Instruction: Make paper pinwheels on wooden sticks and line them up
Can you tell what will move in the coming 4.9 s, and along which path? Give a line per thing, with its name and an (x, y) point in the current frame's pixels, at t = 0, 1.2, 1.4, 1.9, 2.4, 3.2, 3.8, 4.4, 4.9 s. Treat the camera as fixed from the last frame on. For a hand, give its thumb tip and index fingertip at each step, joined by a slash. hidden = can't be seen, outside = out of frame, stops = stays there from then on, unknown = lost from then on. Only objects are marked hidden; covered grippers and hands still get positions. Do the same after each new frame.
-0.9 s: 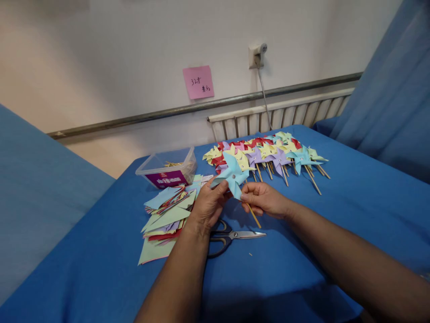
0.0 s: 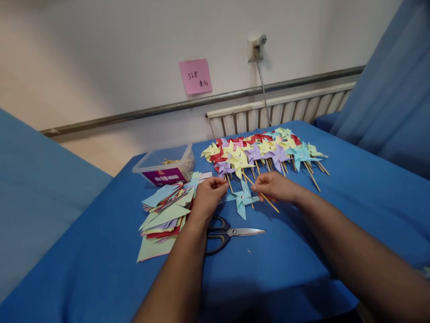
light blue paper pinwheel: (243, 198) (246, 200) (246, 201) (235, 185) (242, 192) (240, 185) (241, 181) stops
wooden stick: (261, 194) (257, 182) (260, 179) (265, 179) (262, 181) (260, 181) (260, 183) (260, 184) (264, 182)
left hand: (232, 184)/(227, 184) (242, 201)/(242, 198) (243, 202)/(242, 200) (238, 188)/(235, 184) (244, 193)/(248, 194) (245, 189)/(248, 190) (245, 186)/(239, 189) (246, 186)/(239, 186) (238, 182)/(236, 182)
right hand: (248, 188)/(257, 192) (249, 181)/(254, 184) (253, 177)/(255, 176) (251, 177)/(248, 170) (246, 195)/(244, 186) (242, 188)/(246, 186) (242, 184)/(248, 185) (241, 186)/(247, 186) (252, 169)/(253, 178)

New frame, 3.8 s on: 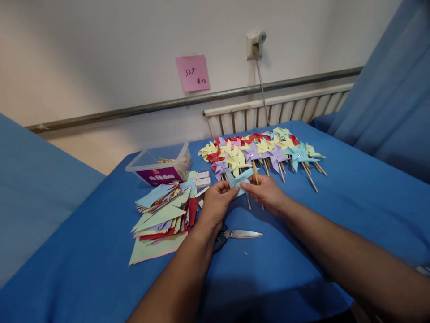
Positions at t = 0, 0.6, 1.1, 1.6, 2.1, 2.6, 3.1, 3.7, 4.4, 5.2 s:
left hand: (243, 187)/(236, 190) (244, 187)/(236, 187) (236, 183)/(233, 182) (239, 191)/(247, 183) (236, 191)/(241, 179) (241, 186)/(235, 178) (241, 187)/(236, 184) (240, 188)/(240, 191) (242, 186)/(237, 191) (243, 185)/(236, 189)
right hand: (240, 185)/(246, 186) (239, 187)/(244, 187) (250, 169)/(250, 179) (247, 178)/(255, 192) (245, 180)/(254, 188) (242, 186)/(249, 191) (242, 182)/(246, 185) stops

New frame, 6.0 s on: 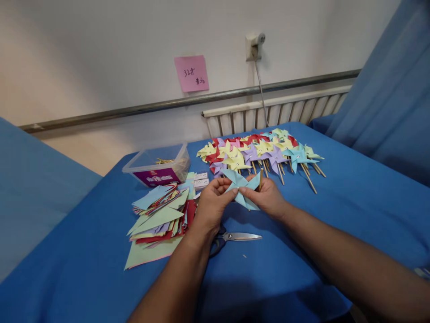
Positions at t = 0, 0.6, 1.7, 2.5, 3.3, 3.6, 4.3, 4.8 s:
light blue paper pinwheel: (241, 188) (241, 186) (227, 180) (219, 178) (225, 178) stops
wooden stick: (260, 188) (258, 191) (255, 180) (242, 209) stops
left hand: (241, 189)/(231, 183) (233, 194)/(243, 186) (229, 181)/(227, 185) (222, 180)/(219, 186) (229, 183)/(226, 194) stops
right hand: (239, 190)/(244, 190) (241, 189)/(248, 192) (259, 163)/(250, 178) (231, 200)/(230, 200) (232, 195)/(234, 198) stops

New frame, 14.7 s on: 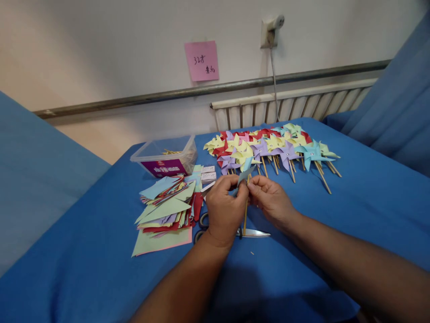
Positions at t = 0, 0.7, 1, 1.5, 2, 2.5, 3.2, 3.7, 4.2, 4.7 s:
wooden stick: (246, 205) (246, 204) (246, 204) (246, 204) (247, 204) (246, 204) (246, 204) (247, 204) (248, 203) (254, 196)

